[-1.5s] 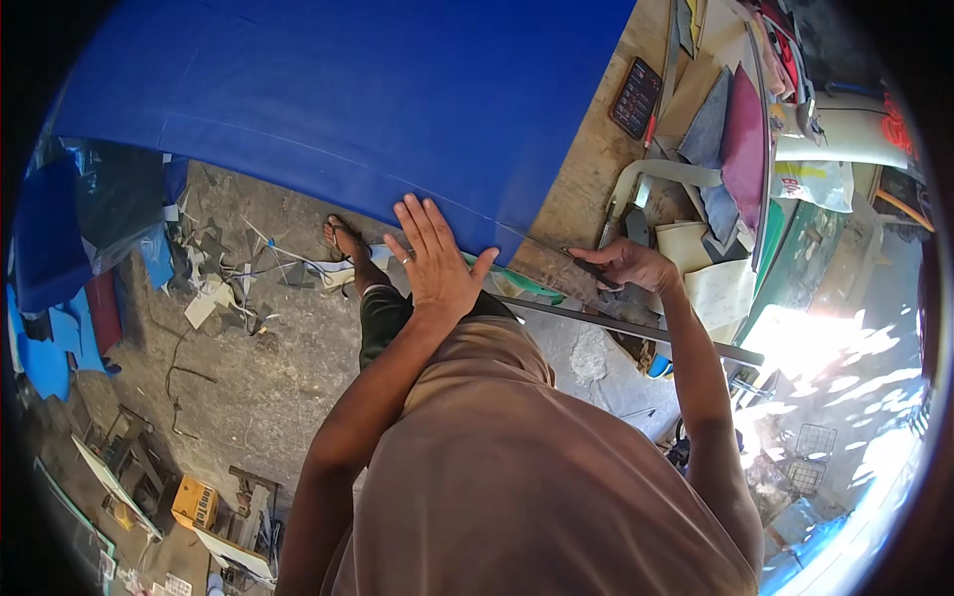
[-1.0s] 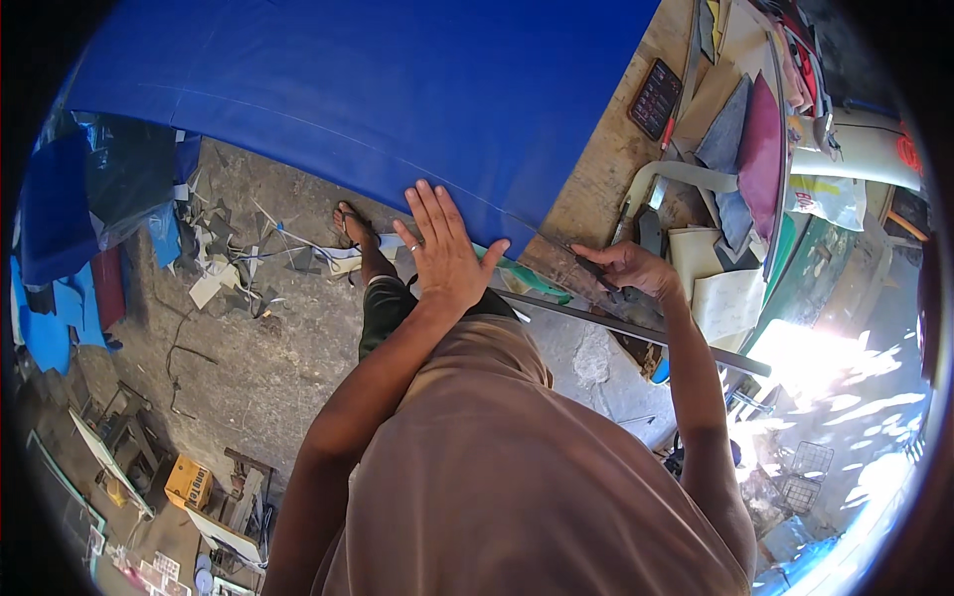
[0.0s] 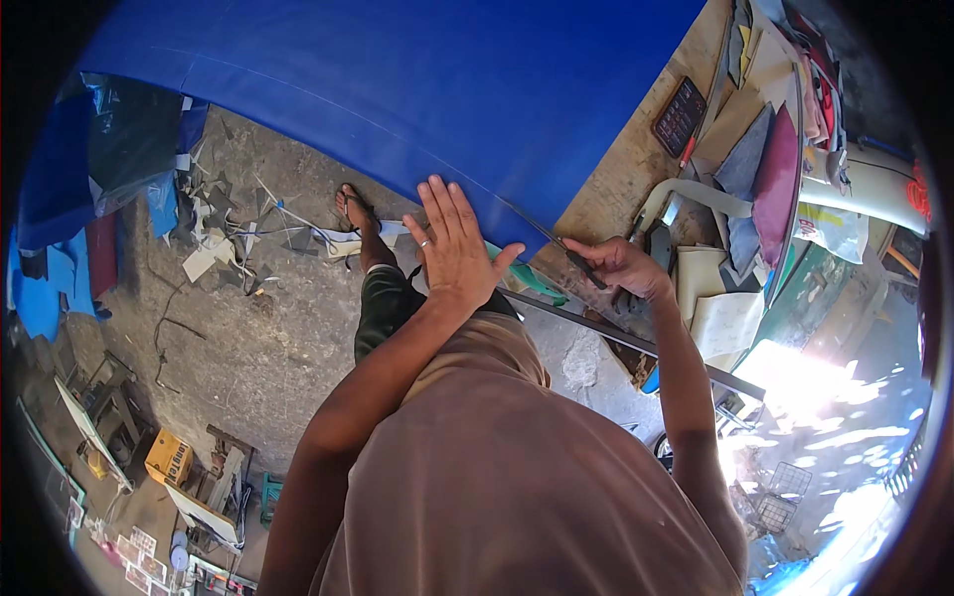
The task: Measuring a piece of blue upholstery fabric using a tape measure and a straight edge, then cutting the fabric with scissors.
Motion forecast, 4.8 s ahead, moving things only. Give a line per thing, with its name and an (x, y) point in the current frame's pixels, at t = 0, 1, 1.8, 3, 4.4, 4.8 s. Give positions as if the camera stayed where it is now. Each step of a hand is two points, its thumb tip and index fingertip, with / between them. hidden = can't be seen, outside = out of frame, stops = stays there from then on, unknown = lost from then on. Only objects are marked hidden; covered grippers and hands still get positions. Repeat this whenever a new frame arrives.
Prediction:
large black-handled scissors: (563, 247) (494, 193) (423, 145) (301, 86) (259, 70) (243, 63)
blue upholstery fabric sheet: (432, 82) (427, 64) hidden (333, 2) outside outside
right hand: (601, 284)/(565, 241) (537, 236)/(500, 196) (455, 171)/(420, 138) (330, 107)/(306, 86) (275, 86)/(261, 68) (257, 76)/(249, 59)

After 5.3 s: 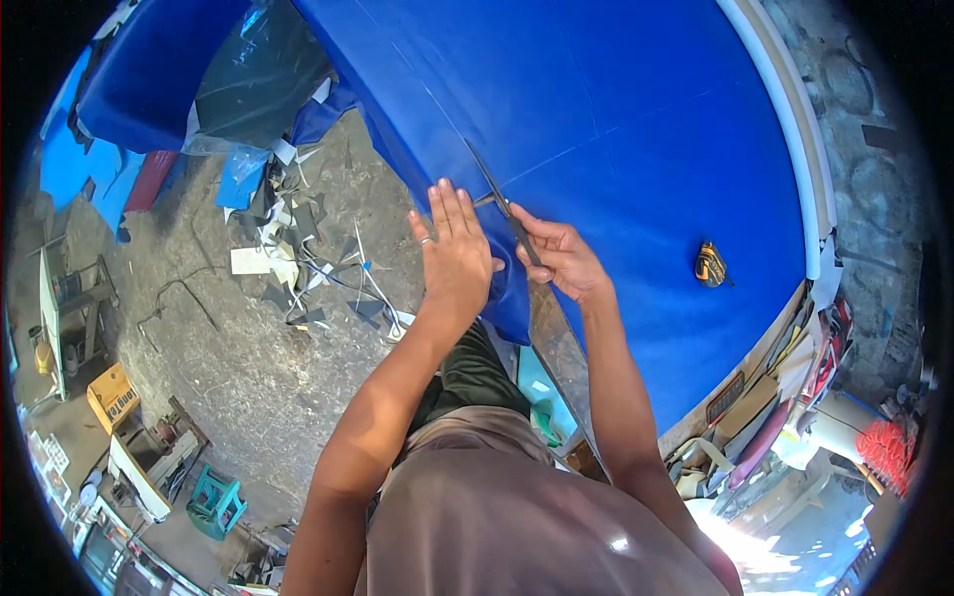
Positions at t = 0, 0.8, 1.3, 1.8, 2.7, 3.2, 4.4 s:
large black-handled scissors: (505, 207) (469, 148) (446, 115) (423, 80) (372, 16) outside outside
blue upholstery fabric sheet: (596, 171) (563, 112) (539, 91) (532, 83) (514, 59) (515, 48) (505, 35)
left hand: (497, 258)/(458, 195) (492, 263)/(469, 211) (484, 255)/(473, 217) (492, 256)/(483, 229) (498, 261)/(493, 234) (498, 268)/(497, 241) (501, 264)/(502, 239)
right hand: (523, 251)/(510, 209) (493, 199)/(478, 157) (465, 162)/(451, 120) (436, 112)/(426, 82) (385, 40)/(379, 22) (363, 16)/(360, 3) outside

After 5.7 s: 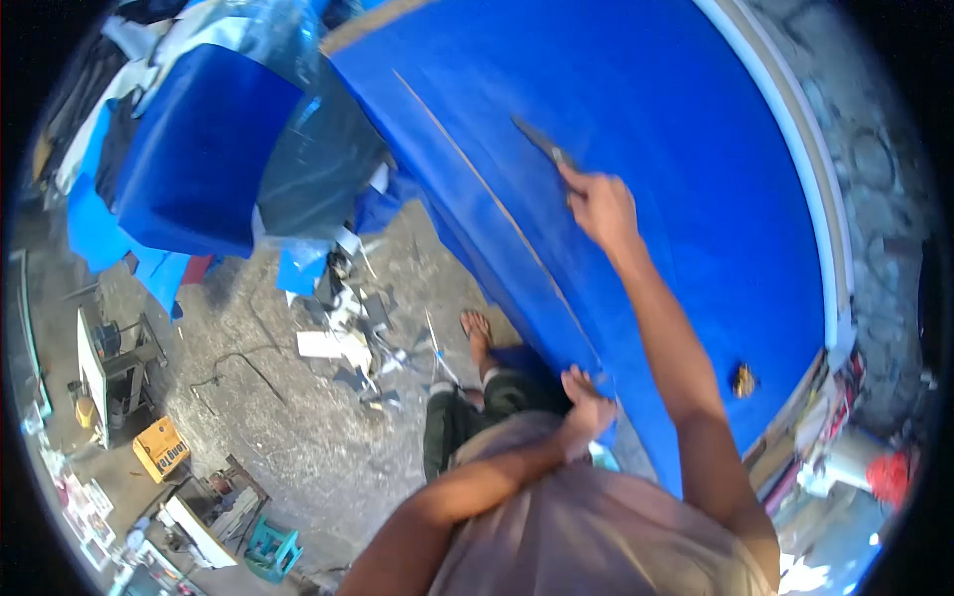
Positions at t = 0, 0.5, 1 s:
large black-handled scissors: (556, 153) (571, 170) (571, 170)
blue upholstery fabric sheet: (604, 194) (620, 261) (640, 256)
left hand: (592, 396)/(584, 376) (595, 413)/(574, 389) (584, 374)/(590, 344)
right hand: (584, 200)/(563, 168) (635, 333)/(638, 336) (598, 396)/(604, 392)

